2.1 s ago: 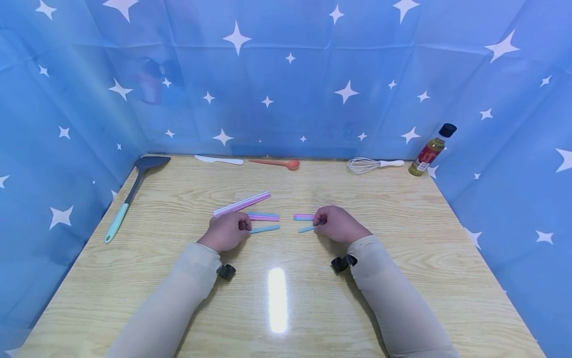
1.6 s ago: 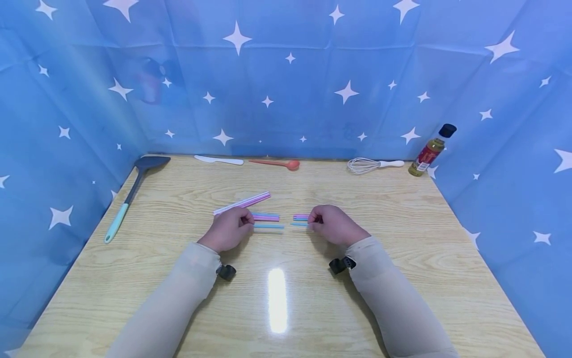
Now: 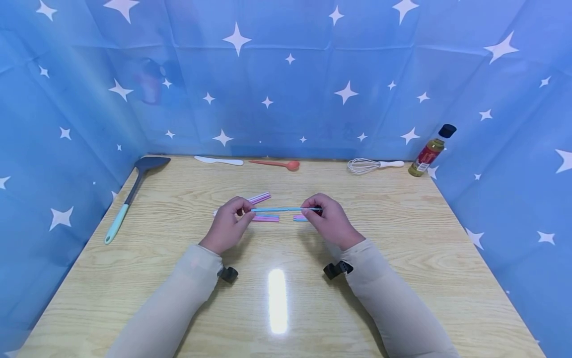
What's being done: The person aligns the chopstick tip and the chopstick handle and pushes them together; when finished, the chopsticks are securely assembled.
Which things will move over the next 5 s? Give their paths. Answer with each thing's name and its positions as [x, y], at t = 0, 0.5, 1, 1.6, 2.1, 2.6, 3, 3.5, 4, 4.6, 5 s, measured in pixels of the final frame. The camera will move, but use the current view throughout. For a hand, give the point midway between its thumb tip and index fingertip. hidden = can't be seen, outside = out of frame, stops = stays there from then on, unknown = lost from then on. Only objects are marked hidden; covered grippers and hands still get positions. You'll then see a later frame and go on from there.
teal chopstick handle: [265, 210] [265, 212] [266, 210] [238, 202] [235, 212] [250, 211] stops
teal chopstick tip: [293, 209] [294, 210] [293, 209] [270, 200] [263, 200] stops
left hand: [260, 212] [262, 215] [259, 211] [230, 204] [228, 219] [229, 215] [256, 218] stops
right hand: [310, 210] [310, 210] [309, 211] [313, 204] [315, 204] [314, 204] [314, 207] [315, 220] [321, 223] stops

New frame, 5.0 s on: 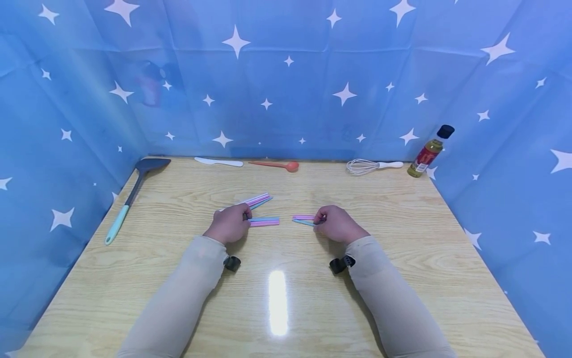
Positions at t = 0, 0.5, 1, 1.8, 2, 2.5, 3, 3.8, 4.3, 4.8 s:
teal chopstick handle: [253, 208] [253, 208] [253, 208] [253, 208] [253, 208] [253, 208] [253, 208] [253, 208] [253, 208] [241, 213]
blue chopstick handle: [265, 220] [268, 217] [270, 213] [270, 214] [270, 213] [266, 210] [251, 208] [238, 219] stops
blue chopstick tip: [304, 223] [301, 218] [299, 215] [298, 215] [297, 213] [294, 210] [281, 206] [264, 206] stops
left hand: [256, 221] [260, 217] [261, 215] [263, 214] [261, 213] [259, 210] [243, 209] [224, 227] [228, 214] [231, 219]
right hand: [322, 227] [322, 224] [319, 220] [317, 216] [315, 215] [314, 213] [313, 209] stops

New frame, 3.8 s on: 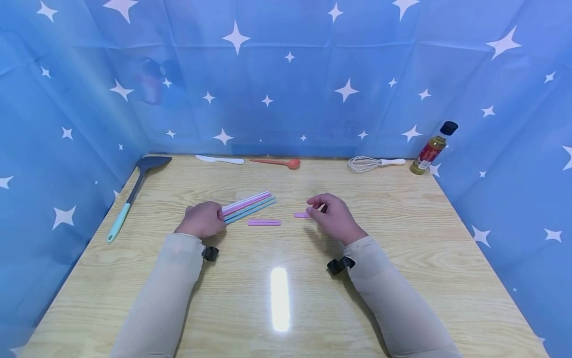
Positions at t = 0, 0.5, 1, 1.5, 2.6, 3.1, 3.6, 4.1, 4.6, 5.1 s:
pink chopstick handle: [265, 225] [265, 225] [265, 225] [265, 225] [265, 229] [268, 223] [270, 217] [271, 219] [270, 217] [270, 207]
pink chopstick tip: [303, 217] [303, 217] [303, 217] [303, 217] [306, 222] [300, 221] [299, 216] [298, 217] [296, 219] [299, 205]
left hand: [225, 225] [229, 212] [233, 217] [252, 214] [258, 229] [261, 224] [264, 219] [264, 219] [266, 215] [263, 208]
right hand: [315, 207] [315, 206] [316, 206] [320, 215] [325, 227] [321, 223] [318, 219] [318, 219] [317, 214] [319, 205]

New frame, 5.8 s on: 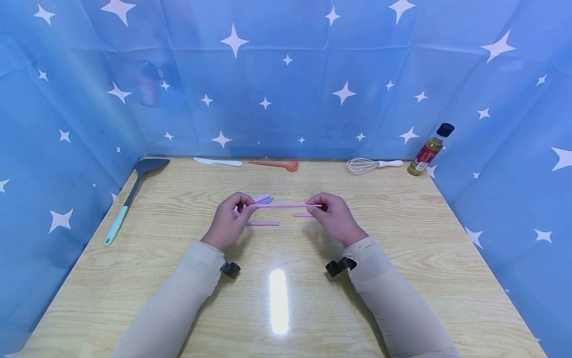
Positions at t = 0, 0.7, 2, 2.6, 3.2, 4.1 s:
pink chopstick handle: [266, 206] [266, 205] [246, 219] [238, 222] [241, 217] [252, 211]
pink chopstick tip: [296, 206] [295, 203] [274, 212] [264, 210] [264, 204] [265, 204]
left hand: [261, 206] [260, 206] [234, 222] [226, 226] [232, 221] [257, 228]
right hand: [314, 207] [316, 204] [315, 202] [316, 202] [317, 202] [318, 218]

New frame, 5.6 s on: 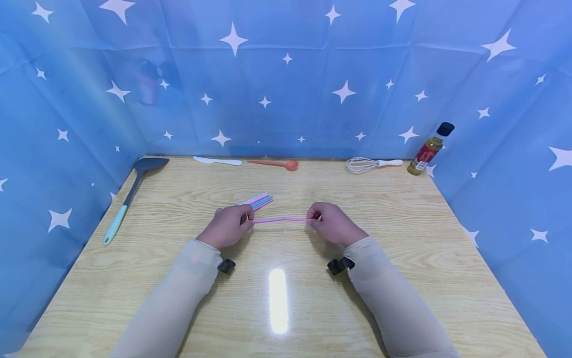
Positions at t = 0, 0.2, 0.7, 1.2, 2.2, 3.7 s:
pink chopstick handle: [267, 220] [267, 219] [266, 218] [267, 220] [264, 216] [244, 219]
pink chopstick tip: [297, 219] [296, 217] [296, 216] [295, 219] [293, 214] [267, 207]
left hand: [259, 222] [258, 222] [257, 220] [260, 220] [258, 218] [236, 220]

